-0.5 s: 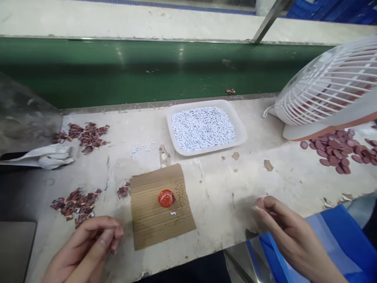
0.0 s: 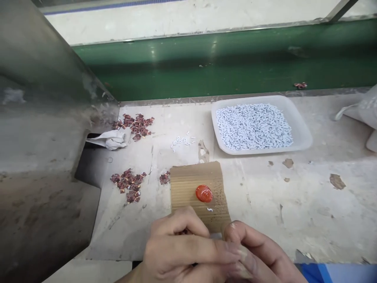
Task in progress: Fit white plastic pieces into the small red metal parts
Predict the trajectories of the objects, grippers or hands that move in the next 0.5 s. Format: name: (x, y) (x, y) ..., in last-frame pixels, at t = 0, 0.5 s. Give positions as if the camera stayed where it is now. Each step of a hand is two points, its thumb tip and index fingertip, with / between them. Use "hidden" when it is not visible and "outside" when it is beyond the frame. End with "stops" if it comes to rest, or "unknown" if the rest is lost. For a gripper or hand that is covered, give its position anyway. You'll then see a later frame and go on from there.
handful of small red metal parts: (186, 233) (179, 226)
left hand: (234, 274)/(246, 253) (187, 239)/(190, 216)

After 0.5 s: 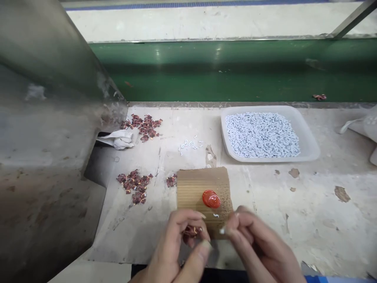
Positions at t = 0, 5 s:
handful of small red metal parts: (192, 232) (173, 237)
left hand: (201, 246)/(203, 223) (178, 245)/(187, 219)

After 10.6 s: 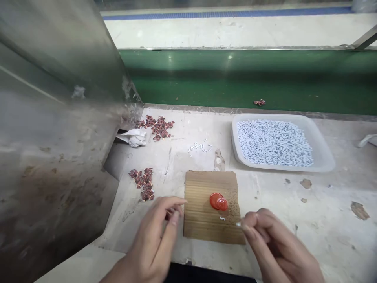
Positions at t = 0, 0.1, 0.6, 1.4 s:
small white plastic piece: (239, 225) (237, 211) (240, 208) (231, 207)
handful of small red metal parts: (170, 213) (170, 214) (172, 217) (173, 183)
left hand: (174, 215)/(187, 203) (162, 210)/(180, 202) (162, 223)/(176, 208) (172, 185)/(175, 182)
right hand: (242, 226)/(239, 232) (245, 218)/(243, 218) (251, 219)/(249, 214) (242, 213)/(239, 212)

